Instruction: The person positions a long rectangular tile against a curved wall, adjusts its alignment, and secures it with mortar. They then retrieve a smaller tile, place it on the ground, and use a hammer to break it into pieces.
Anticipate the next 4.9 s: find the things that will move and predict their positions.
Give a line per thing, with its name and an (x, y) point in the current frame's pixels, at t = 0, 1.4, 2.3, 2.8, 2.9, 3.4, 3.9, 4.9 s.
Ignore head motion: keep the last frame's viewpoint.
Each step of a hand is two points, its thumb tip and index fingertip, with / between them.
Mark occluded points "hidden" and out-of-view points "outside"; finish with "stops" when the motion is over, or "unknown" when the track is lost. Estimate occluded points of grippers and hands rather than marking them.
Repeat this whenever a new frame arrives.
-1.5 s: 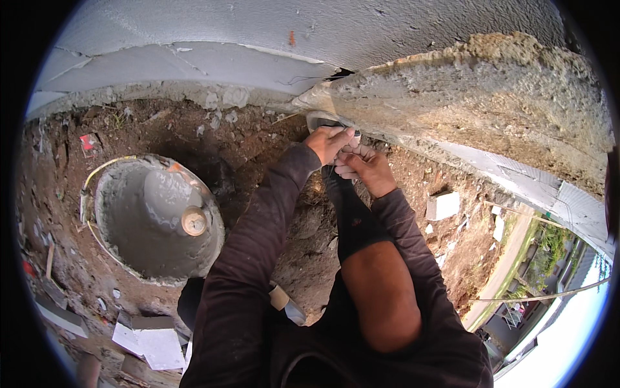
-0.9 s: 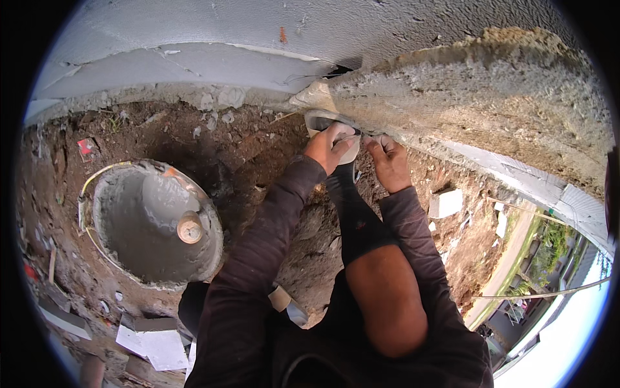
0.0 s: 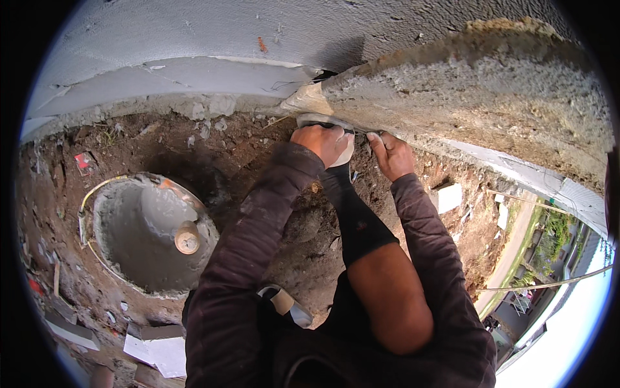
thin metal tie wire: (360, 132) (371, 151) hidden hidden hidden (587, 244) stops
left hand: (348, 137)/(332, 138) (361, 154)/(352, 156) (332, 247)/(318, 220) (487, 293)/(458, 274) (529, 329)/(484, 347) (608, 220)/(601, 257) (589, 168)/(588, 190) (583, 173)/(576, 171)
right hand: (372, 139)/(380, 146) (376, 166)/(376, 155) (436, 342)/(432, 337) (528, 342)/(532, 331) (570, 326)/(581, 312) (585, 228)/(583, 220) (582, 210)/(584, 203) (561, 195)/(561, 178)

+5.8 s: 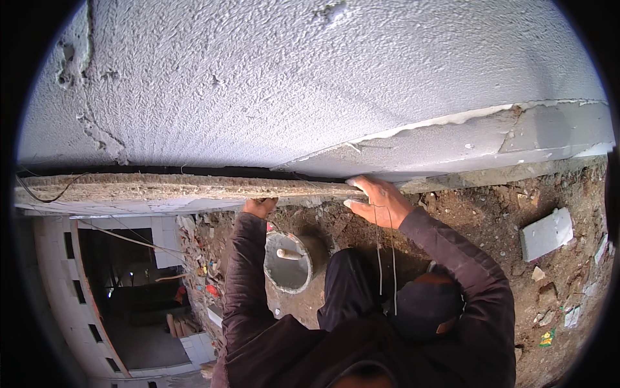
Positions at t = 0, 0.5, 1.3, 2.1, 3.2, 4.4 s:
long cement-crusted board: (174, 189) (217, 177) (249, 223) (245, 214) (266, 167) (266, 167)
thin metal tie wire: (384, 242) (384, 242) hidden hidden (337, 200) hidden
left hand: (274, 199)/(275, 196) (246, 230)/(248, 227) (257, 232)/(260, 228) (251, 219)/(253, 217) (247, 237)/(246, 233) (244, 246)/(247, 241)
right hand: (352, 203)/(353, 183) (260, 245)/(259, 234) (228, 241)/(223, 235) (238, 226)/(233, 221) (268, 251)/(279, 251) (233, 278)/(224, 274)

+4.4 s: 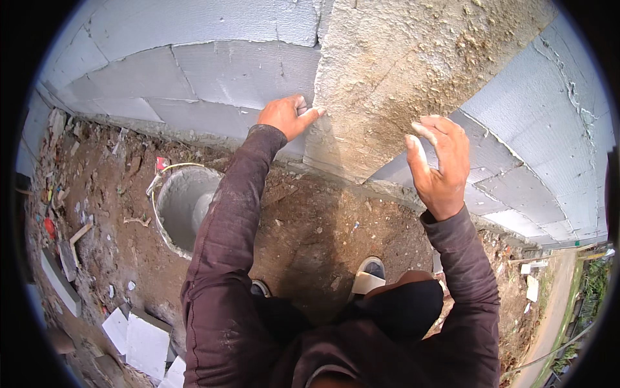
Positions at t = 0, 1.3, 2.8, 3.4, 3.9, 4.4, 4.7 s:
long cement-crusted board: (397, 68) (414, 79) stops
thin metal tie wire: hidden hidden (449, 141) (439, 126) (444, 117) (439, 106) (435, 105)
left hand: (322, 111)/(299, 112) (345, 99)/(338, 106) (311, 95)/(300, 108) (307, 73)/(291, 77) (309, 64)/(292, 69) (306, 47)/(288, 53) (296, 49)/(278, 56)
right hand: (409, 137)/(419, 117) (336, 118)/(333, 98) (443, 128)/(438, 139) (417, 115)/(424, 113) (431, 100)/(443, 115) (430, 91)/(435, 116) (426, 87)/(433, 114)

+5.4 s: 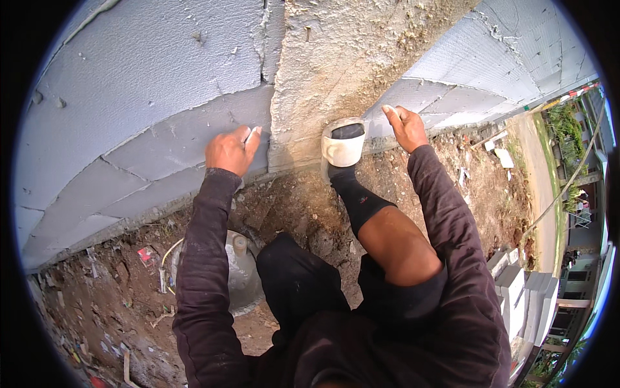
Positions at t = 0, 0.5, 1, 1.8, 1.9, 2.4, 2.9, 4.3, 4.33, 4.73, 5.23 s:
long cement-crusted board: (344, 58) (344, 58) (320, 74) (348, 76) stops
thin metal tie wire: (391, 109) (387, 113) (398, 122) (389, 117) (389, 121) (401, 138) (374, 140) (299, 145) (301, 145) (319, 145) (313, 146)
left hand: (259, 130)/(245, 143) (263, 132)/(250, 139) (392, 128)/(404, 109) (398, 133)/(410, 119) (404, 134)/(403, 126) (412, 122)/(407, 116) (391, 129)/(378, 129) (286, 158)/(274, 169) (290, 156)/(281, 167) (311, 150)/(315, 148) (314, 155)/(306, 148)
right hand: (387, 111)/(394, 124) (383, 113)/(392, 127) (402, 130)/(404, 138) (400, 128)/(398, 131) (394, 127)/(392, 127) (399, 136)/(397, 128) (356, 175)/(352, 168) (296, 150)/(315, 148) (298, 150)/(316, 148) (334, 145)/(327, 147) (323, 150)/(320, 159)

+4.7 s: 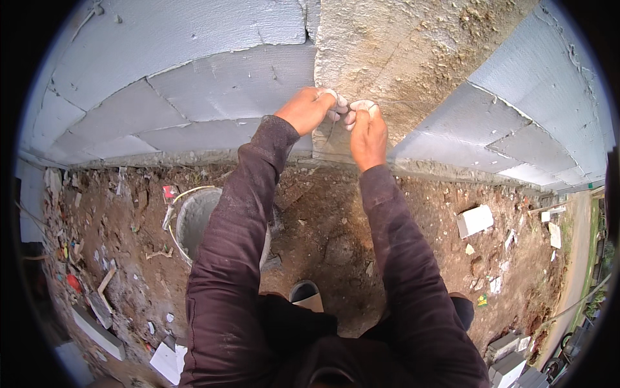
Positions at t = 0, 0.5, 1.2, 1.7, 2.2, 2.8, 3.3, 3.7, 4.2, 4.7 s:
thin metal tie wire: (348, 108) (339, 103) (337, 101) (321, 112) (393, 103) (393, 103) hidden hidden hidden hidden
left hand: (331, 101)/(340, 105) (332, 108)/(326, 99) (330, 98)/(316, 101) (306, 100)/(310, 116) (348, 81)/(331, 81) unknown
right hand: (360, 106)/(355, 109) (341, 100)/(339, 115) (345, 106)/(343, 121) (343, 101)/(330, 115) (409, 114)/(391, 133) unknown

